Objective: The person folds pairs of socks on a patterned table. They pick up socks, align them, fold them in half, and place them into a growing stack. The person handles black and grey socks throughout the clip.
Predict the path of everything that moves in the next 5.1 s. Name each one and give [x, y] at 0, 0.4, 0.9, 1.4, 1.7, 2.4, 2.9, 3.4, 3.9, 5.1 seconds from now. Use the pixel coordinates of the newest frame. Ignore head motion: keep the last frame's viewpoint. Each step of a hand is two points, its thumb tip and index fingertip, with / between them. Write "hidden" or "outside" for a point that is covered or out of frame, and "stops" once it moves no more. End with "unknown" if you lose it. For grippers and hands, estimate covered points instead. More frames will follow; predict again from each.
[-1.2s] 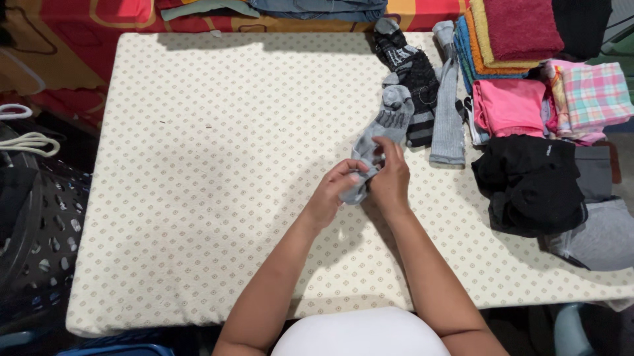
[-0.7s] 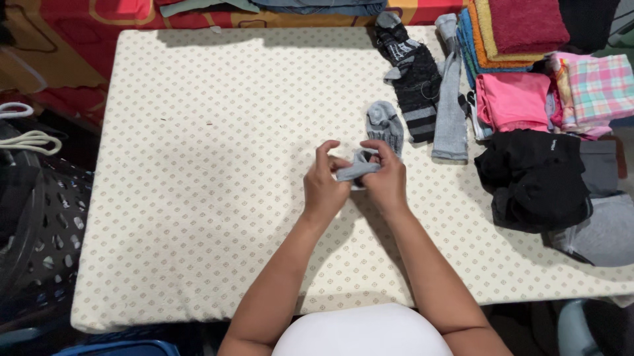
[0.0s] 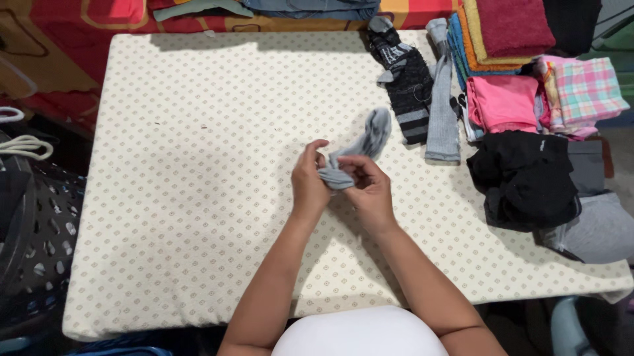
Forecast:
grey sock: [355, 154] [355, 152] [362, 162] [345, 171] [346, 165] [355, 160] [350, 163] [352, 175] [345, 168] [349, 175]
left hand: [324, 164]/[325, 142] [339, 167]/[325, 139] [354, 187]/[359, 160] [320, 168]/[319, 136] [338, 169]/[324, 139] [347, 175]/[341, 142] [333, 168]/[320, 133] [356, 192]/[365, 161] [335, 172]/[329, 139] [336, 169]/[344, 153]
right hand: [334, 182]/[340, 155] [353, 177]/[356, 146] [371, 166]/[379, 127] [344, 188]/[348, 153] [357, 174]/[358, 142] [367, 176]/[368, 142] [350, 181]/[352, 148] [366, 166]/[372, 132] [351, 187]/[358, 157] [363, 166]/[355, 151]

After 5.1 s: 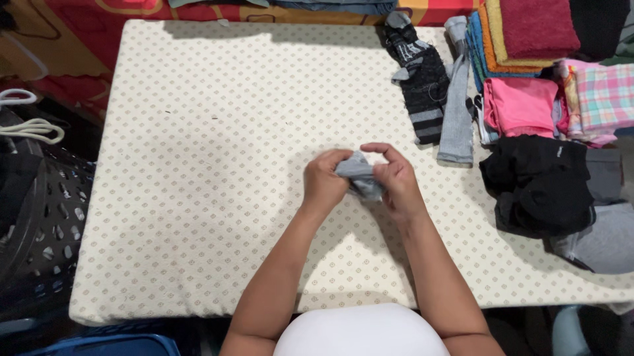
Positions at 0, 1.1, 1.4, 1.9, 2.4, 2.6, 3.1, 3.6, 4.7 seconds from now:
grey sock: [359, 173] [381, 178] [373, 172] [380, 154] [372, 151] [367, 149] [365, 156] [388, 156] [383, 157]
left hand: [345, 167]/[354, 152] [382, 202]/[389, 183] [390, 193]/[385, 180] [328, 144]/[330, 150] [262, 126]/[267, 134] [250, 122]/[254, 132] [226, 123]/[232, 123] [303, 150]/[290, 147] [299, 141]/[295, 144]
right hand: [373, 164]/[366, 150] [372, 151]/[362, 150] [390, 145]/[380, 155] [468, 128]/[453, 143] [512, 133]/[492, 144] [511, 132]/[492, 145] [510, 132]/[494, 142] [490, 128]/[485, 140] [487, 130]/[483, 141]

